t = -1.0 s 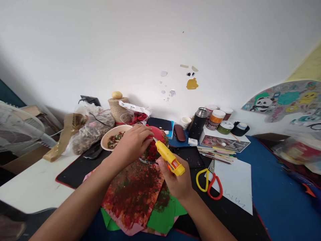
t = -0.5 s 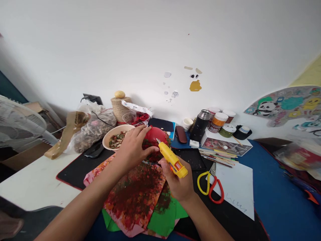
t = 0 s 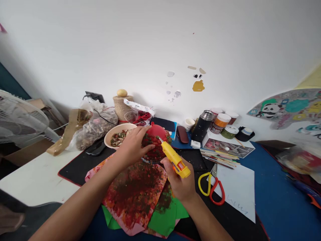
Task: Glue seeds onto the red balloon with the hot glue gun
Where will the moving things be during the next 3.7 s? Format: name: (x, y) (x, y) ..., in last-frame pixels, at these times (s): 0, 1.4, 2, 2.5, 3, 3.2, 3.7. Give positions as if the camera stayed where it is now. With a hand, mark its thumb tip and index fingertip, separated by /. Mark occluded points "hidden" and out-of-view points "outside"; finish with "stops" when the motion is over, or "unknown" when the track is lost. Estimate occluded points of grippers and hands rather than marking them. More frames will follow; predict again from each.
yellow hot glue gun: (175, 159) (167, 165) (162, 170) (158, 173) (156, 175) (154, 177) (152, 179)
left hand: (153, 144)/(152, 128) (117, 123)/(121, 120) (127, 136)/(131, 135) (123, 136)/(126, 137) (129, 140)/(131, 142) (125, 137)/(129, 139) (128, 140)/(132, 141)
right hand: (165, 160)/(161, 165) (158, 165)/(156, 169) (154, 170)/(155, 176) (150, 175)/(153, 178) (147, 177)/(154, 181) (146, 178)/(152, 181) (143, 181)/(150, 181)

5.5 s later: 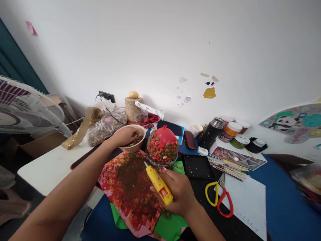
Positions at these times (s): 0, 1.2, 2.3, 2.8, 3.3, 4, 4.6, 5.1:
yellow hot glue gun: (159, 184) (153, 187) (155, 187) (155, 188) (154, 189) stops
right hand: (151, 187)/(156, 185) (149, 190)/(156, 188) (149, 190)/(157, 188) (151, 191)/(156, 188) (151, 191)/(155, 188) (149, 194)/(156, 189) (151, 191)/(157, 190) (149, 194)/(157, 191)

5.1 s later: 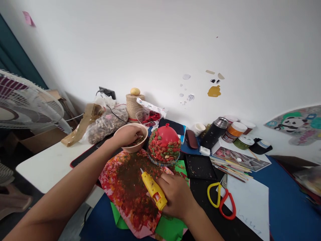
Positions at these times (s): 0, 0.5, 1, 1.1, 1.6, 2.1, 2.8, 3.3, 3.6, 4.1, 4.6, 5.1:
yellow hot glue gun: (153, 189) (154, 189) (189, 167) (196, 165) (201, 160) (197, 160) (195, 160) (194, 160) (193, 162) (189, 165) (185, 166) (185, 166)
small seed: hidden hidden (168, 158) (179, 168) (184, 157) (181, 159) (181, 161) (182, 163) (167, 142) (167, 142) (167, 144) (168, 145)
left hand: (140, 135)/(142, 137) (139, 132)/(141, 133) (169, 157)/(166, 158) (179, 166)/(178, 168) (187, 159)/(181, 159) (186, 159)/(181, 162) (186, 164)/(179, 161) (185, 165)/(182, 162) (169, 145)/(167, 141) (168, 145)/(165, 141) (166, 145)/(168, 142) (167, 146)/(169, 144)
right hand: (150, 194)/(158, 191) (149, 191)/(158, 190) (178, 167)/(172, 168) (184, 162)/(177, 164) (188, 157)/(182, 159) (184, 156)/(181, 159) (183, 157)/(179, 158) (182, 158)/(177, 158) (184, 162)/(176, 161) (180, 166)/(172, 170) (176, 167)/(170, 175) (178, 166)/(171, 176)

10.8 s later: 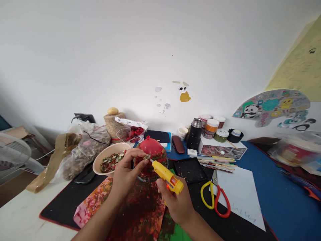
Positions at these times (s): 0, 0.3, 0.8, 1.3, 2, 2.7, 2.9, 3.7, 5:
yellow hot glue gun: (167, 176) (165, 177) (174, 170) (173, 171) (170, 172) (169, 173) (169, 174) (168, 175) (174, 172)
small seed: (147, 157) (140, 152) hidden hidden hidden hidden hidden hidden hidden
left hand: (146, 159)/(145, 157) (138, 154)/(135, 152) unknown
right hand: (157, 178)/(160, 193) (156, 179)/(158, 193) (165, 173)/(164, 186) (164, 172)/(163, 185) (161, 174)/(162, 188) (161, 175)/(163, 190) (159, 176)/(162, 189) (159, 177)/(160, 189) (164, 174)/(160, 181)

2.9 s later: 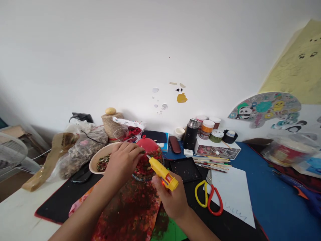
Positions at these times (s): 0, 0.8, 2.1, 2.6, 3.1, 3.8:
left hand: (140, 152)/(144, 152) (142, 152)/(143, 154) (138, 158)/(142, 143) (128, 151)/(137, 144) (140, 155)/(139, 144) (132, 158)/(139, 149)
right hand: (154, 175)/(156, 188) (153, 176)/(154, 188) (158, 173)/(155, 180) stops

